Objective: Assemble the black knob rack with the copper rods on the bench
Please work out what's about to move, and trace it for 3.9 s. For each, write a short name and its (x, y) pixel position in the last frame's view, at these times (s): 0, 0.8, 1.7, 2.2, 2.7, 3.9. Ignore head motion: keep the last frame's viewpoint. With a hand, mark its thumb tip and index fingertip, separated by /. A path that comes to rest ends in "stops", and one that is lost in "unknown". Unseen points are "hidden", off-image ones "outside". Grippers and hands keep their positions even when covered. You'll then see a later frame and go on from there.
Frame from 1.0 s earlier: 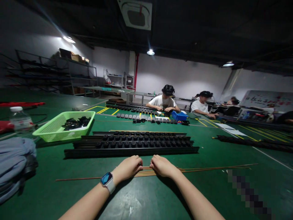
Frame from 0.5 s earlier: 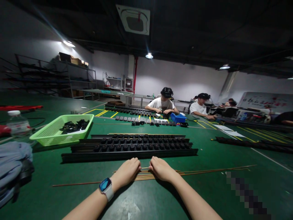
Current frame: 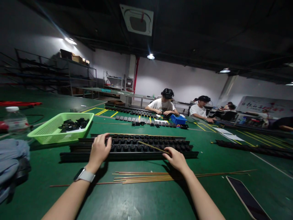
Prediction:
thin copper rod: (155, 147) (181, 135) (184, 138) (165, 138) (142, 139) (135, 138)
left hand: (111, 139)/(111, 135) (99, 144)/(103, 139) (107, 142)/(107, 143) (108, 142)/(106, 142) (106, 139)/(106, 137) (103, 136)/(105, 135)
right hand: (165, 153)/(165, 151) (190, 147)/(187, 144) (193, 149)/(191, 146) unknown

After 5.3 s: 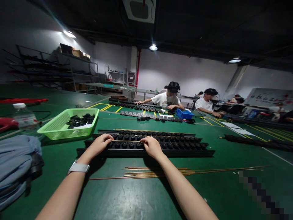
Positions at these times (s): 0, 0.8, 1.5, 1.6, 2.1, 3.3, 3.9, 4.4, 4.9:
thin copper rod: (127, 141) (125, 141) (126, 141) (126, 141) (127, 141) (133, 142) (133, 141) (132, 142) (131, 141)
thin copper rod: hidden hidden hidden hidden hidden (150, 168) (152, 169) (156, 151) (169, 139)
left hand: (113, 139)/(113, 140) (114, 139)/(114, 139) (127, 147)/(122, 136) (127, 148)/(121, 137) (128, 147)/(124, 135) (134, 151)/(132, 138) (134, 150)/(133, 138) stops
right hand: (144, 143)/(140, 142) (140, 147)/(138, 136) (138, 147)/(136, 140) (138, 147)/(136, 140) (138, 147)/(136, 140) (155, 168)/(156, 168) (155, 169)/(156, 169) (170, 154)/(164, 153) (184, 142)/(176, 140)

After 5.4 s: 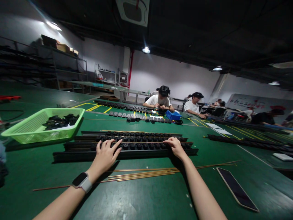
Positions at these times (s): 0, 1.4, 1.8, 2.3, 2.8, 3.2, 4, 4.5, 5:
left hand: (119, 149)/(122, 140) (119, 149)/(121, 141) (119, 149)/(122, 140) (119, 150)/(122, 141) (119, 150)/(122, 140) (119, 150)/(122, 141) (110, 147)/(106, 137) stops
right hand: (170, 144)/(164, 142) (172, 146)/(164, 142) (172, 145)/(164, 138) (142, 142)/(139, 142) (144, 143)/(139, 144) (127, 148)/(125, 141) stops

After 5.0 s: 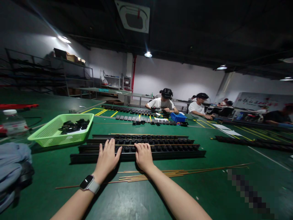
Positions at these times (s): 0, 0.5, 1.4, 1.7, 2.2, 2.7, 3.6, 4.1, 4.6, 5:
left hand: (121, 149)/(115, 140) (124, 150)/(119, 142) (121, 149)/(117, 140) (123, 150)/(119, 140) (126, 151)/(123, 140) (129, 154)/(128, 143) (126, 156)/(128, 144) (128, 155)/(128, 144) stops
right hand: (137, 151)/(134, 145) (137, 152)/(134, 144) (137, 151)/(134, 144) (137, 151)/(134, 144) (137, 151)/(134, 144) (137, 151)/(135, 144) (126, 152)/(128, 142) (131, 153)/(132, 142) (135, 153)/(136, 142) (137, 151)/(139, 142)

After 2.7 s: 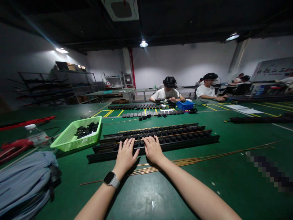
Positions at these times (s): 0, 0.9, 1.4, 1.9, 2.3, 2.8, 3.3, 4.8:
smartphone: (271, 171) (271, 171) (271, 171) (271, 171) (271, 171) (271, 171) (271, 171) (254, 162)
right hand: (145, 145)/(142, 139) (135, 147)/(135, 138) (139, 147)/(139, 138) (143, 147)/(143, 137) (145, 145)/(146, 136) (201, 139)/(201, 134) (255, 165)/(264, 163) (142, 145)/(142, 138)

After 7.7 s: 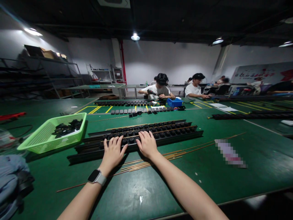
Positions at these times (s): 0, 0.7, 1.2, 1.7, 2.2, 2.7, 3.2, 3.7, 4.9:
left hand: (126, 145)/(123, 136) (126, 145)/(123, 137) (117, 142)/(113, 135) (111, 141)/(107, 136) (115, 142)/(110, 135) (118, 143)/(113, 135) (121, 144)/(117, 136) (125, 146)/(123, 136) (124, 146)/(123, 136)
right hand: (137, 140)/(138, 133) (134, 142)/(133, 135) stops

